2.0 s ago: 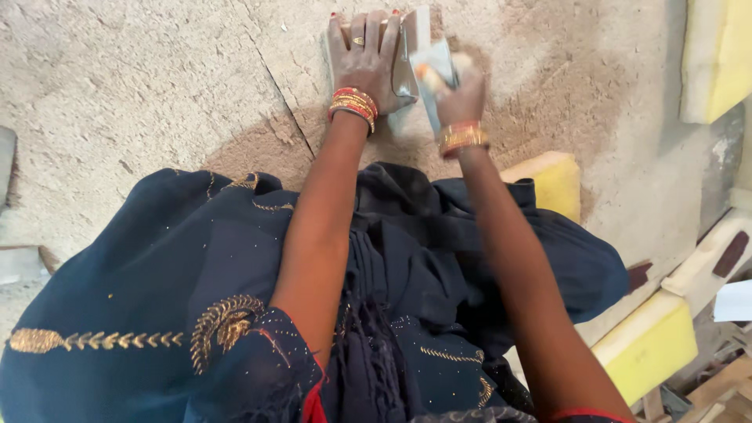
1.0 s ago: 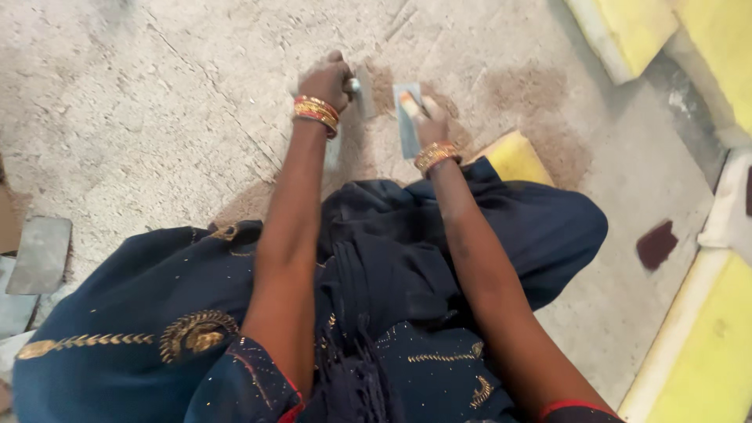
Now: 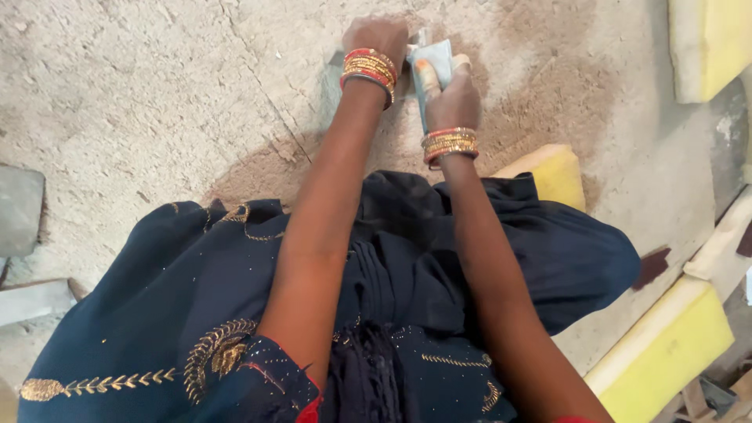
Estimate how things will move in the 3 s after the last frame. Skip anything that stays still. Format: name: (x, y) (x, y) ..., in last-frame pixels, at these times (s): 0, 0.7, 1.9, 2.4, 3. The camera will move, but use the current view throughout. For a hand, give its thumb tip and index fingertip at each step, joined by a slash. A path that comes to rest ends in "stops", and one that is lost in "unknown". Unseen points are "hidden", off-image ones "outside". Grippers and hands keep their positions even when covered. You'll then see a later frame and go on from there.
brown wooden stand with pale base: (407, 52) (412, 54) (393, 62) (400, 56) (403, 56)
flat metal scraper blade: (430, 78) (445, 129) (413, 37) (419, 27) (478, 139)
left hand: (392, 38)/(390, 41) (394, 41)/(395, 43) (375, 67)/(381, 58) (388, 53)/(391, 50) (393, 59)/(399, 26)
right hand: (427, 62)/(450, 66) (434, 113)/(454, 116) (416, 21)/(425, 21) (423, 34)/(445, 30) (478, 117)/(476, 129)

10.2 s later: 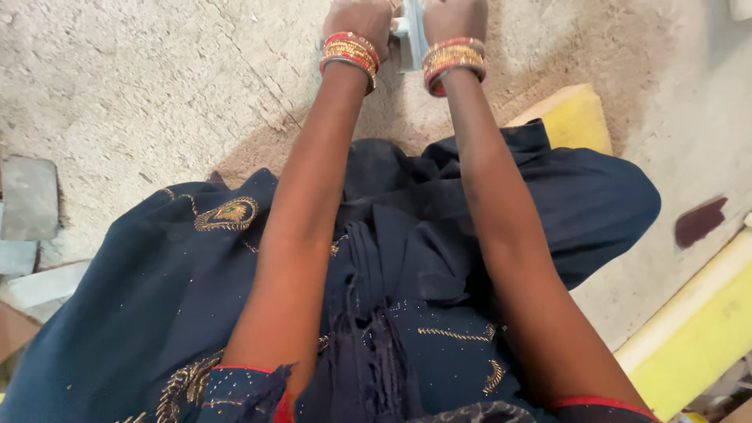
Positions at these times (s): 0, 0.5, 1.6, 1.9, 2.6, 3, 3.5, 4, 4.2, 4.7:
flat metal scraper blade: (418, 24) (421, 26) (421, 17) (431, 28) (458, 96) (431, 46) (429, 78) (434, 66) (429, 6) (438, 79)
left hand: (378, 32)/(382, 25) (381, 34)/(382, 26) (383, 29)/(382, 25) (389, 23)/(389, 22) (389, 15)/(387, 16) (378, 28)/(379, 21) (377, 29)/(376, 24) (379, 25)/(379, 21) (378, 29)/(380, 21) (387, 39)/(384, 32)
right hand: outside outside outside (422, 29)/(455, 16) (443, 79)/(466, 82) (419, 29)/(431, 35) (417, 67)/(437, 68) (422, 48)/(439, 57) outside (431, 58)/(432, 64)

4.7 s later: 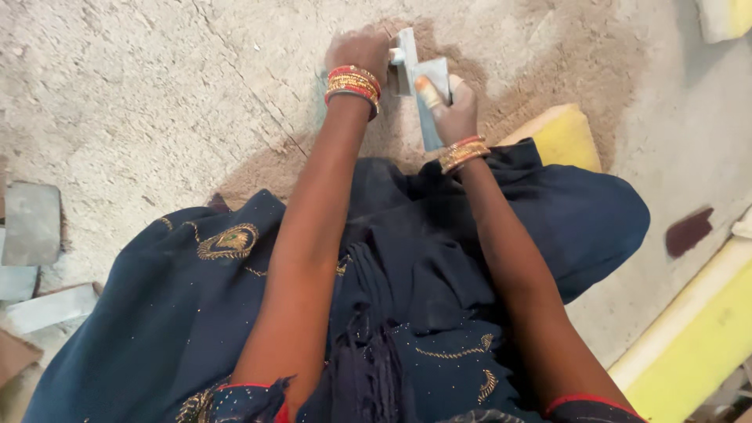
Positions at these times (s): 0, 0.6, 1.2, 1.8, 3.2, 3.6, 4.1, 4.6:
brown wooden stand with pale base: (397, 59) (377, 57) (326, 102) (351, 75) (353, 75) (307, 19) (381, 64) (370, 75)
flat metal scraper blade: (431, 100) (412, 77) (462, 93) (421, 96) (409, 95) (466, 77) (443, 85) (427, 100)
left hand: (382, 63)/(378, 56) (359, 56)/(353, 42) (321, 114)/(326, 60) (369, 77)/outside (354, 39)/(336, 38) (297, 31)/(311, 39) (343, 28)/(345, 24) (328, 129)/(312, 96)
right hand: (425, 81)/(426, 86) (397, 65)/(418, 67) (427, 92)/(427, 63) (404, 68)/(406, 55) (387, 79)/(411, 63) (434, 60)/(453, 33) (429, 89)/(443, 50) (369, 141)/(366, 117)

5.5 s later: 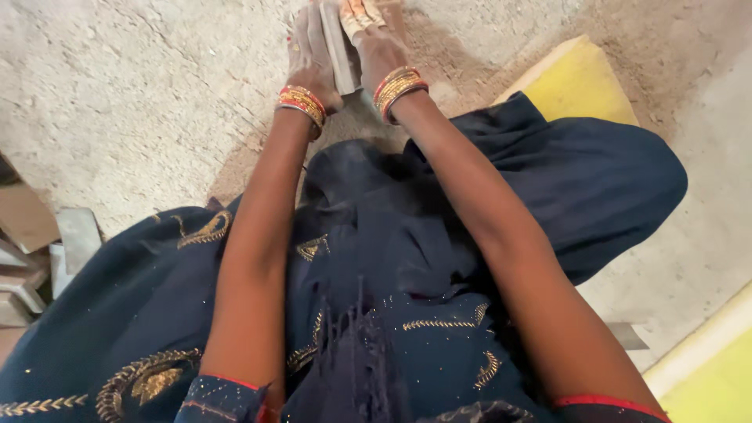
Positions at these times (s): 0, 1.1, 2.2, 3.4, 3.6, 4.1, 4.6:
brown wooden stand with pale base: (350, 45) (366, 47) (361, 43) (348, 44) (346, 43) (350, 41) (350, 36)
small gray sandpaper piece: (356, 12) (408, 47) (415, 37) (384, 69) (386, 26) (390, 32) outside
left hand: (337, 94)/(333, 78) (350, 100)/(332, 38) (366, 89)/outside (318, 6)/outside (318, 1)/outside outside outside
right hand: (368, 57)/(352, 37) (401, 72)/(405, 44) (413, 68)/(414, 53) (386, 103)/(381, 81) (386, 52)/(383, 40) (387, 56)/(387, 15) (379, 28)/(384, 24)

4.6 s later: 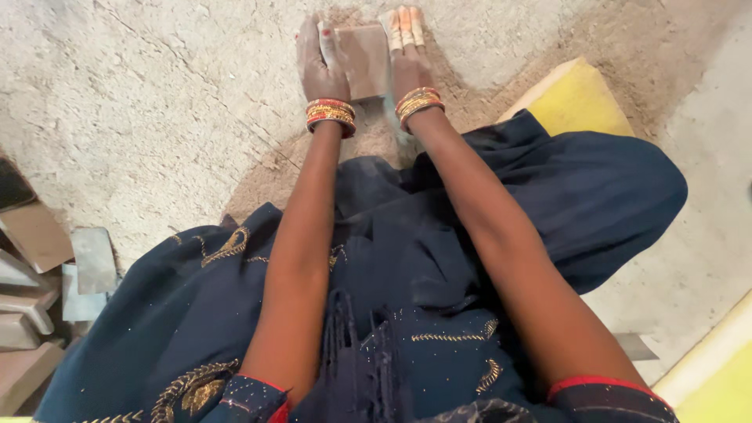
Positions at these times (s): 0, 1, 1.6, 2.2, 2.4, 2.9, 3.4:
small gray sandpaper piece: (398, 27) (381, 21) (362, 29) (370, 32) (378, 24) (358, 39) (358, 40)
left hand: (326, 22)/(314, 0) (332, 32)/(316, 10) (336, 35)/(323, 14) (333, 28)/(324, 11) (333, 26)/(325, 8) (330, 25)/(316, 6) (327, 28)/(318, 10)
right hand: (385, 53)/(390, 49) (380, 47)/(379, 39) (374, 46)/(368, 38) (363, 61)/(359, 51) (375, 57)/(371, 41) (369, 68)/(350, 46) (358, 65)/(351, 41)

